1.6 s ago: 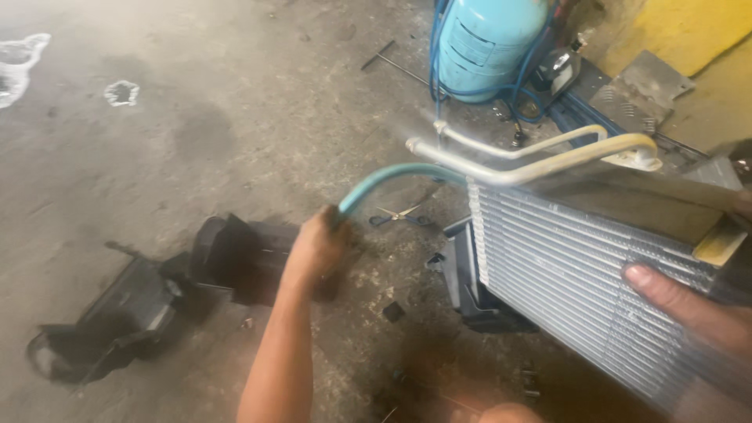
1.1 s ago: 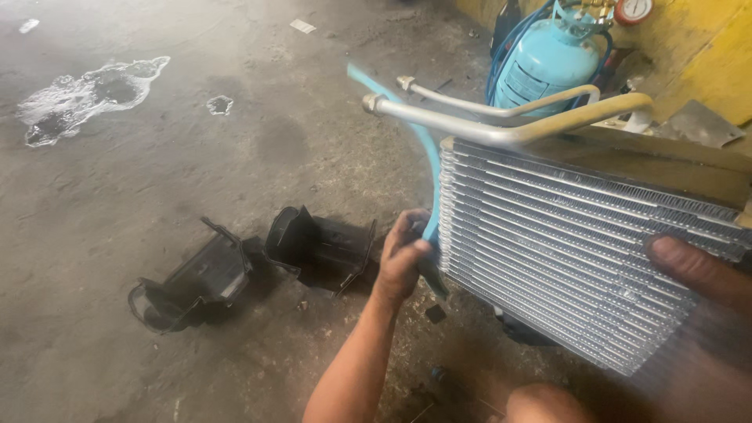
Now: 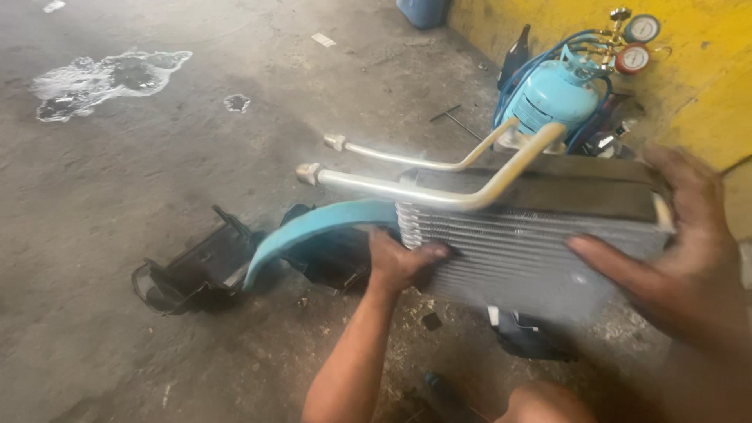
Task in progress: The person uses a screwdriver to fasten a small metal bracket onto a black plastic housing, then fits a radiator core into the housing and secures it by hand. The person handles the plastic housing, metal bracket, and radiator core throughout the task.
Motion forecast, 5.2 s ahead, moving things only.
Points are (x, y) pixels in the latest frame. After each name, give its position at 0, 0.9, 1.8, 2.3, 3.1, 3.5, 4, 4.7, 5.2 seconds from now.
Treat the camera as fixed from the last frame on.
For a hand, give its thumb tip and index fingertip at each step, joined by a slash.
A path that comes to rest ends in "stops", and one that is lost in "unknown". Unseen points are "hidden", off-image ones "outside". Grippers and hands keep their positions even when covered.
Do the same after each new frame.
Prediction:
silver finned radiator core with pipes: (535, 241) (445, 247) (459, 258) (448, 273) (436, 271) (436, 267) (454, 249) (458, 234) (531, 112)
teal foam strip: (347, 214) (465, 224) (441, 216) (440, 241) (434, 230) (427, 225) (405, 197) (405, 162) (359, 104)
left hand: (445, 252)/(427, 206) (434, 248)/(390, 202) (449, 253)/(404, 213) (451, 270)/(413, 225) (447, 261)/(406, 222) (445, 262)/(407, 223) (423, 244)/(377, 201) (394, 232)/(361, 190) (364, 189)/(365, 161)
right hand: (585, 257)/(650, 162) (522, 221)/(522, 210) (486, 223)/(510, 205) (454, 288)/(457, 250) (456, 264)/(457, 231) (446, 262)/(448, 216) (517, 217)/(506, 199) (541, 221)/(555, 147) (649, 89)/(713, 35)

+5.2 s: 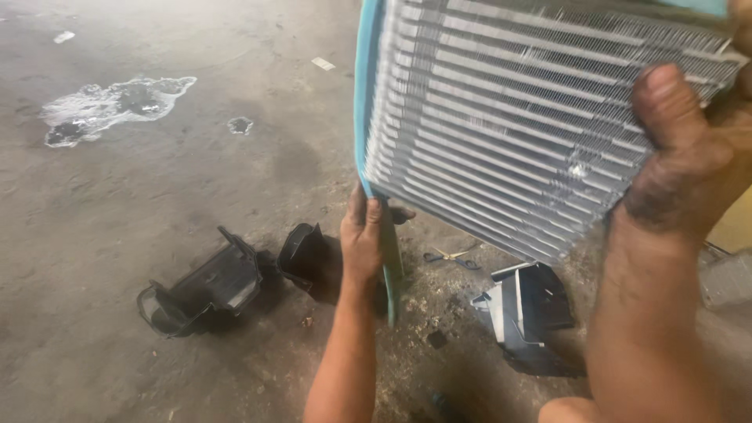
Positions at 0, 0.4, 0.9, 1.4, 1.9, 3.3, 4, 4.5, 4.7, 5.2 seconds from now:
silver finned radiator core with pipes: (529, 118) (476, 106) (465, 109) (400, 125) (311, 148) (309, 157) (549, 194) (689, 297) (682, 282) (496, 194)
teal foam strip: (364, 118) (316, 123) (315, 70) (421, 31) (239, 76) (302, 73) (552, 125) (683, 242) (680, 217) (497, 121)
black plastic housing: (529, 317) (529, 317) (529, 317) (529, 317) (529, 317) (529, 317) (529, 317) (555, 287) (530, 267) (394, 211)
left hand: (371, 199)/(372, 172) (401, 215)/(378, 186) (454, 228)/(439, 197) (396, 223)/(403, 171) (341, 218)/(335, 178) (355, 225)/(365, 186) (524, 314)/(508, 278) (528, 307)/(486, 285) (488, 277)/(463, 263) (384, 231)/(353, 208)
right hand: (638, 92)/(695, 39) (599, 71)/(656, 38) (582, 100)/(653, 50) (506, 168)/(591, 95) (424, 183)/(447, 103) (407, 168)/(425, 144) (587, 221)/(639, 126) (733, 319)/(738, 282) (726, 296)/(733, 265) (528, 193)/(566, 141)

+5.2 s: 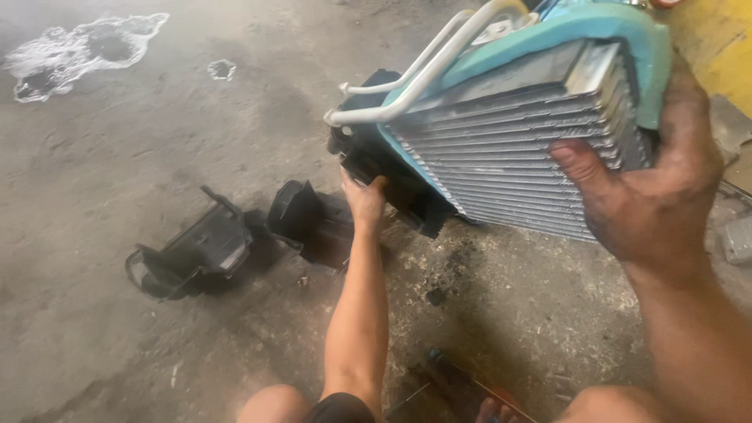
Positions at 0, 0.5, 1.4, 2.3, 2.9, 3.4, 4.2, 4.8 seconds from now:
silver finned radiator core with pipes: (517, 147) (464, 183) (436, 181) (431, 175) (435, 157) (436, 150) (417, 158) (408, 175)
teal foam strip: (529, 41) (462, 92) (440, 97) (446, 87) (452, 69) (446, 69) (415, 99) (400, 119)
black plastic housing: (388, 165) (350, 186) (356, 196) (352, 171) (360, 169) (360, 170) (358, 188) (343, 210)
left hand: (383, 180)/(349, 153) (356, 192)/(307, 166) (369, 193)/(326, 161) (369, 192)/(328, 159) (368, 189)/(319, 156) (296, 185)/(305, 159) (296, 163)/(312, 150) (301, 194)/(298, 142)
right hand: (561, 146)/(625, 71) (487, 204)/(562, 120) (451, 202)/(520, 124) (445, 197)/(525, 105) (447, 186)/(529, 87) (444, 196)/(529, 90) (433, 213)/(492, 107) (429, 230)/(483, 124)

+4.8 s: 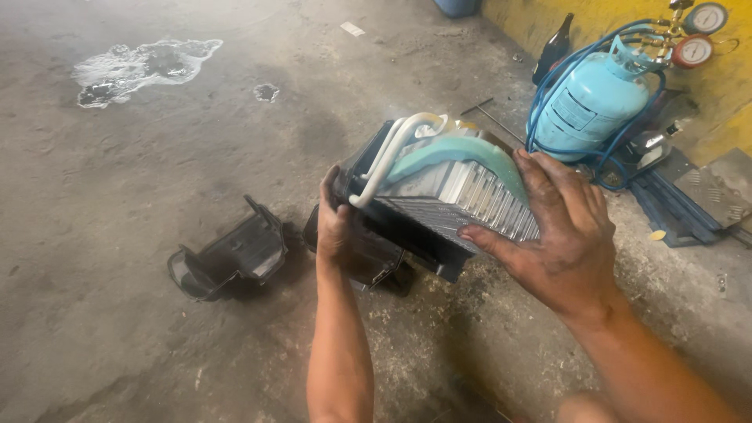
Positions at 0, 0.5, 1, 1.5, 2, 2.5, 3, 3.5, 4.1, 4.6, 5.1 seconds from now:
silver finned radiator core with pipes: (452, 194) (458, 200) (490, 214) (463, 225) (462, 225) (463, 225) (466, 223) (519, 263) (533, 317) (536, 328) (518, 291)
teal foam strip: (449, 148) (469, 125) (506, 141) (465, 171) (461, 175) (457, 179) (471, 162) (509, 221) (537, 270) (546, 296) (538, 263)
black plastic housing: (394, 221) (373, 215) (374, 216) (397, 263) (394, 264) (398, 259) (402, 261) (482, 311) (492, 343) (491, 330) (479, 285)
left hand: (343, 212)/(338, 168) (337, 204)/(312, 182) (311, 198)/(327, 172) (328, 192)/(343, 186) (331, 194)/(343, 188) (339, 199)/(345, 191) (347, 201)/(357, 196) (426, 244)/(433, 244) (446, 288)/(444, 286) (479, 293)/(456, 262) (449, 265)/(465, 237)
right hand: (467, 244)/(521, 154) (472, 233)/(537, 139) (511, 266)/(584, 170) (477, 285)/(532, 189) (472, 292)/(521, 192) (475, 289)/(514, 194) (483, 271)/(523, 175) (539, 298)/(543, 226) (556, 332)/(574, 278) (564, 359)/(592, 302) (529, 324)/(574, 279)

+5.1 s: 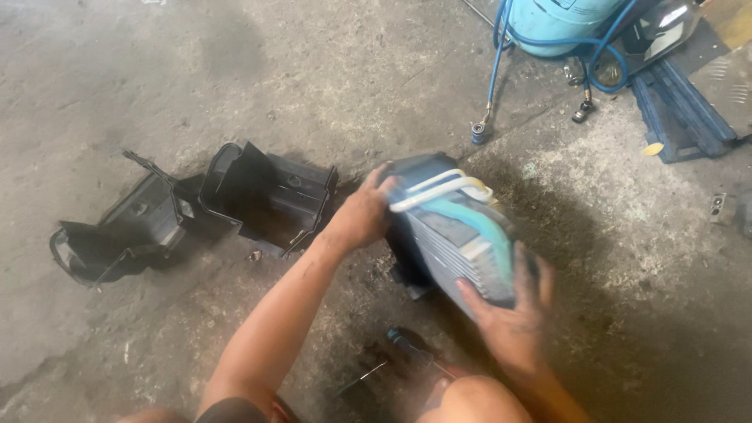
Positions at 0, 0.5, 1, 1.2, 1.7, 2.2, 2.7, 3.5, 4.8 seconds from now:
silver finned radiator core with pipes: (461, 244) (437, 247) (434, 252) (432, 249) (405, 246) (411, 237) (410, 218) (438, 246) (435, 230)
teal foam strip: (476, 221) (440, 229) (432, 233) (431, 230) (392, 239) (405, 221) (403, 196) (466, 313) (448, 167)
black plastic housing: (414, 241) (398, 236) (392, 243) (390, 253) (373, 255) (369, 264) (377, 248) (389, 259) (390, 251)
left hand: (376, 219)/(397, 182) (370, 213)/(374, 192) (369, 223)/(380, 197) (374, 219)/(380, 201) (366, 240)/(371, 213) (342, 203)/(337, 186) (366, 194)/(366, 175) (374, 190)/(370, 181) (378, 196)/(412, 162)
right hand: (460, 296)/(517, 245) (433, 300)/(474, 247) (430, 307)/(464, 252) (426, 309)/(460, 253) (397, 309)/(411, 253) (411, 288)/(430, 231) (409, 256)/(426, 209) (488, 329)/(484, 307) (489, 282)/(490, 268)

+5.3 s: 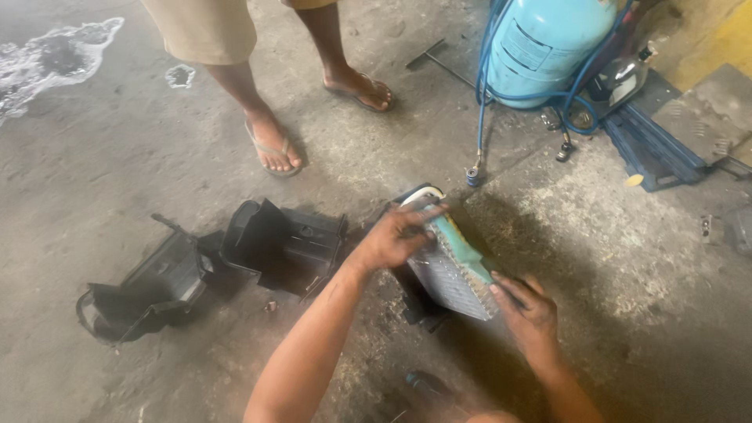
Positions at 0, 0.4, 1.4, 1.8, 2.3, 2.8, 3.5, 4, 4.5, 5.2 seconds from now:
silver finned radiator core with pipes: (450, 268) (459, 268) (456, 251) (451, 244) (449, 244) (450, 254) (441, 252) (457, 256) (454, 248) (454, 272)
teal foam strip: (458, 244) (465, 245) (469, 201) (469, 193) (462, 200) (460, 217) (440, 223) (463, 260) (464, 289) (466, 329)
black plastic housing: (415, 282) (415, 282) (415, 282) (415, 282) (395, 243) (407, 259) (415, 272) (428, 243) stops
left hand: (435, 243)/(448, 214) (472, 246)/(467, 225) (440, 229)/(449, 211) (345, 251)/(336, 237) (396, 226)/(388, 200) (390, 251)/(384, 211) (413, 252)/(383, 227) (472, 285)/(451, 227) (443, 286)/(451, 255) (459, 319)/(484, 235)
right hand: (493, 292)/(495, 277) (493, 286)/(495, 272) (467, 257)/(491, 206) (469, 256)/(495, 203) (462, 271)/(490, 215) (465, 288)/(486, 236) (455, 299)/(470, 246) (441, 315)/(476, 282) (427, 316)/(446, 263) (461, 302)/(457, 255)

